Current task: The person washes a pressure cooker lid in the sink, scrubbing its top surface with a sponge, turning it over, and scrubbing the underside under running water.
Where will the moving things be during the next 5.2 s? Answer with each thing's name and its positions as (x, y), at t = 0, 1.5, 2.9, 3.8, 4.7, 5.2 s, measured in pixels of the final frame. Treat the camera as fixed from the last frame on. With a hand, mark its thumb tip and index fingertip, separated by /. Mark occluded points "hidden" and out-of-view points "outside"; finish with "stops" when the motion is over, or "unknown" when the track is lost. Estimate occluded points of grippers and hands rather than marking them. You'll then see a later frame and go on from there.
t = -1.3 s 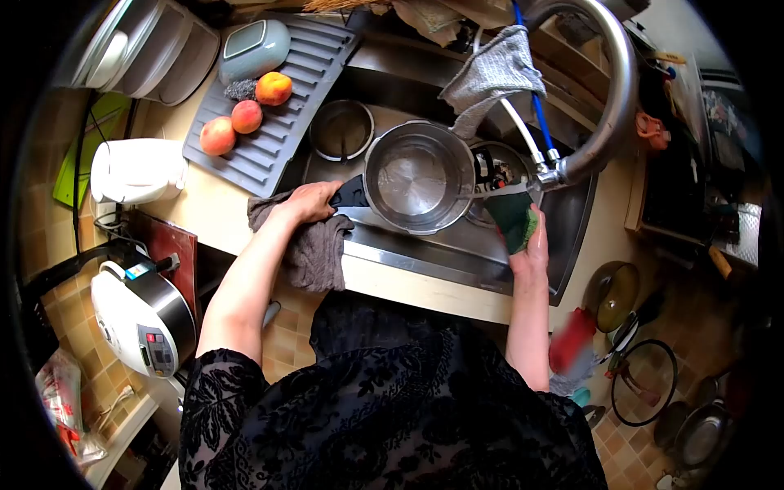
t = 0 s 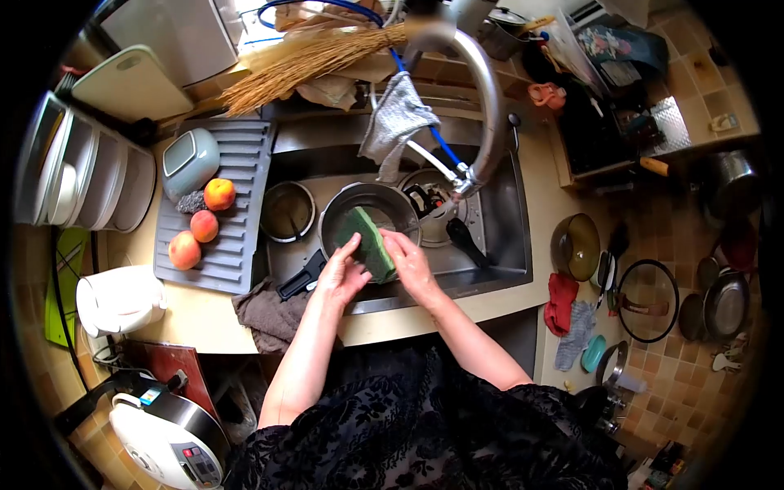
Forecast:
green scouring sponge: (368, 244) (365, 251) (459, 239) hidden (400, 198) (405, 227)
steel pressure cooker lid with black handle: (432, 206) (491, 194) (412, 229) (407, 226) stops
left hand: (357, 238)/(360, 234) (361, 232)/(360, 238) (413, 275)/(393, 263) (412, 295)/(390, 276) stops
right hand: (386, 240)/(379, 232) (506, 267)/(513, 256) (465, 231)/(465, 220) (442, 212)/(430, 197) (411, 197)/(406, 195) (406, 244)/(406, 234)

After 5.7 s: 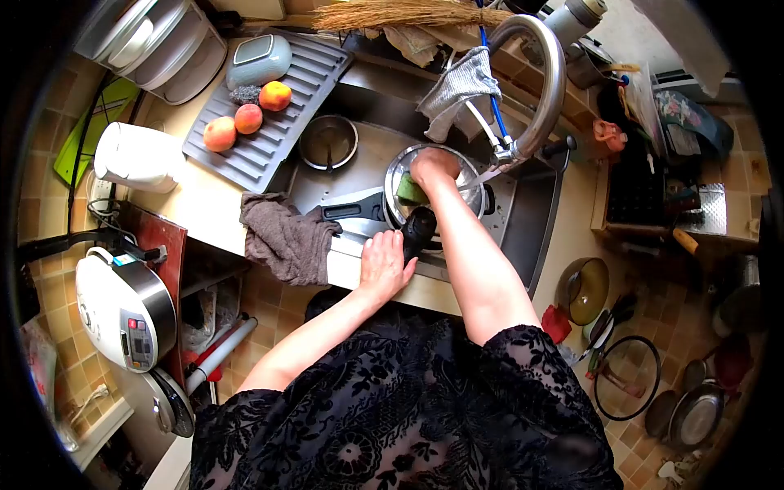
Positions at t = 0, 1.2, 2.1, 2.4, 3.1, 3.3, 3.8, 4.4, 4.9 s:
green scouring sponge: (412, 187) (432, 179) (420, 211) (480, 194) (467, 173) (471, 181) (483, 184) (478, 191) (484, 181)
right hand: (419, 166)/(422, 169) (420, 197)/(423, 190) (434, 241)/(417, 221) (483, 222)/(475, 198) (476, 195)/(469, 179) (475, 202)/(466, 185) (472, 195)/(463, 189) (474, 215)/(469, 200) (481, 194)/(475, 183)

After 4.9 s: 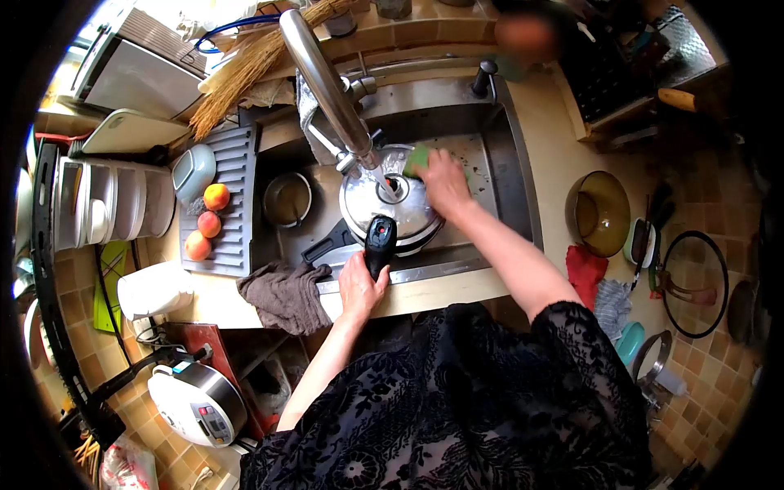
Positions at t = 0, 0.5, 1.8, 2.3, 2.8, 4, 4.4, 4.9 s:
green scouring sponge: (421, 162) (405, 155) (393, 206) (421, 173) hidden (419, 199) (414, 154) (447, 177)
steel pressure cooker lid with black handle: (391, 196) (392, 200) (394, 196) (394, 197) (397, 196) (407, 195) stops
right hand: (425, 176)/(415, 169) (405, 174)/(397, 172) (398, 229)/(384, 212) (433, 197)/(412, 186) (401, 180)/(390, 173) (416, 223)/(415, 217) (422, 177)/(413, 179) (439, 202)/(429, 183)

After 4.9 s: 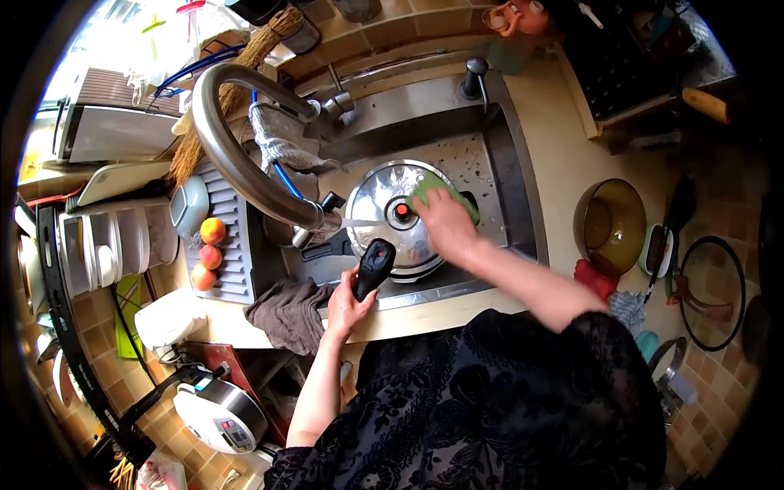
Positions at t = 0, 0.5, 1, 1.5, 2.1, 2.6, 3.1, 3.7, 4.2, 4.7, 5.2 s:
green scouring sponge: (439, 196) (423, 225) (406, 256) (427, 202) (403, 157) (357, 240) (346, 234) (349, 190) (432, 185) (350, 238) (415, 217)
steel pressure cooker lid with black handle: (401, 217) (405, 218) (398, 222) (388, 226) (384, 228) (385, 226) (383, 229) (386, 239) (382, 236) (397, 223) (397, 223)
left hand: (374, 293)/(356, 269) (376, 292)/(358, 268) (375, 293)/(357, 269) (372, 293)/(355, 272) (372, 293)/(354, 275) (373, 293)/(352, 273) (371, 294)/(351, 275) (371, 294)/(353, 273) (366, 267)/(344, 246) (341, 230)/(347, 221) (416, 225)/(412, 207)
right hand: (431, 225)/(420, 204) (456, 192)/(446, 170) (403, 281)/(388, 251) (441, 226)/(417, 213) (423, 168)/(400, 157) (375, 264)/(350, 253) (358, 250)/(349, 249) (374, 202)/(350, 199) (439, 182)/(427, 155) (346, 87)/(345, 63) (417, 66)/(406, 57)

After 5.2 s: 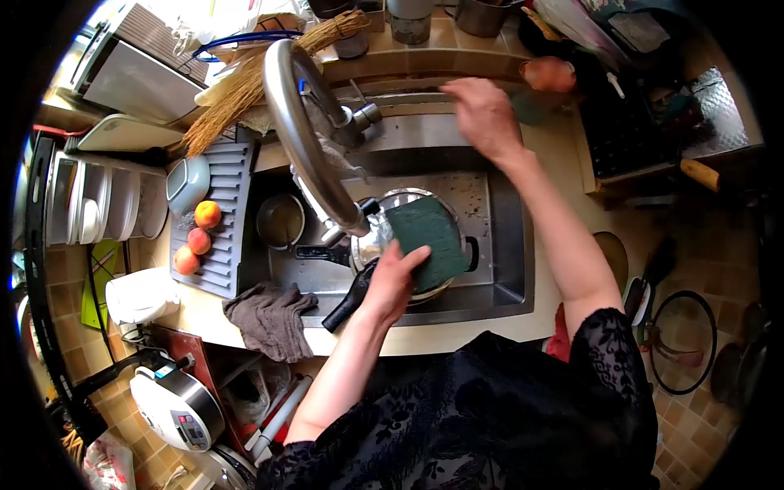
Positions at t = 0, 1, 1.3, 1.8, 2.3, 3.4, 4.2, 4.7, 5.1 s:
green scouring sponge: (426, 240) (472, 234) (472, 235) (426, 257) (444, 254) (344, 257) (345, 243) (355, 246) (353, 245)
steel pressure cooker lid with black handle: (402, 241) (402, 241) (398, 252) (394, 248) (394, 249) (385, 257) stops
left hand: (428, 247)/(424, 230) (465, 221)/(472, 221) (391, 278)/(370, 250) (373, 303)/(346, 297) stops
right hand: (457, 99)/(447, 88) (502, 185)/(505, 172) (472, 234)/(471, 229) (432, 283)/(429, 263) (450, 277)/(450, 257) (364, 261)/(350, 265) (359, 250)/(351, 250) stops

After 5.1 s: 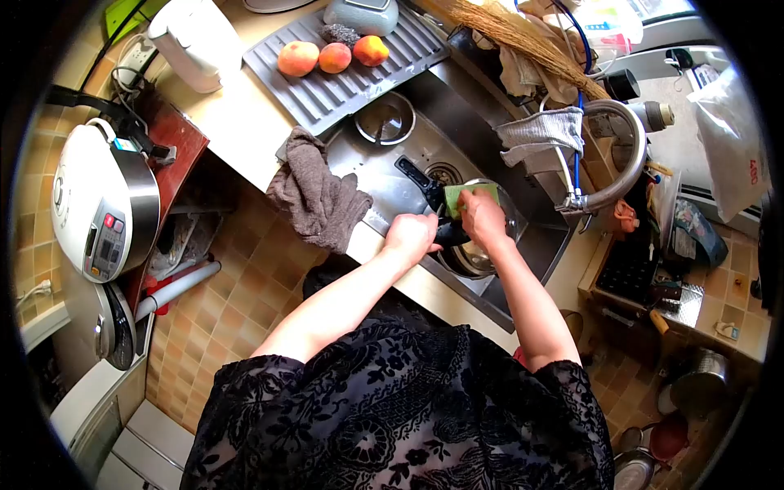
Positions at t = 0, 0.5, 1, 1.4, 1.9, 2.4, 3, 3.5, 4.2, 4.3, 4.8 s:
green scouring sponge: (467, 197) (463, 201) (464, 187) (463, 192) (460, 199) (459, 207) (454, 199) (503, 196) (505, 261) (512, 260) (497, 278)
steel pressure cooker lid with black handle: (479, 228) (471, 235) (468, 245) (480, 247) (479, 243) (481, 241) (484, 239) (493, 235) stops
left hand: (437, 249)/(426, 228) (440, 251)/(427, 231) (446, 222)/(442, 230) (445, 249)/(433, 227) (443, 247)/(430, 226) (431, 251)/(424, 239) (439, 250)/(424, 236) (440, 257)/(431, 239) stops
right hand: (464, 206)/(464, 202) (453, 213)/(461, 210) (460, 202)/(465, 201) (457, 205)/(464, 203) (458, 210)/(462, 206) (455, 219)/(463, 209) (460, 208)/(464, 200) (505, 195)/(511, 196) (500, 256)/(505, 257) (505, 254)/(509, 257) (476, 283)/(490, 276)

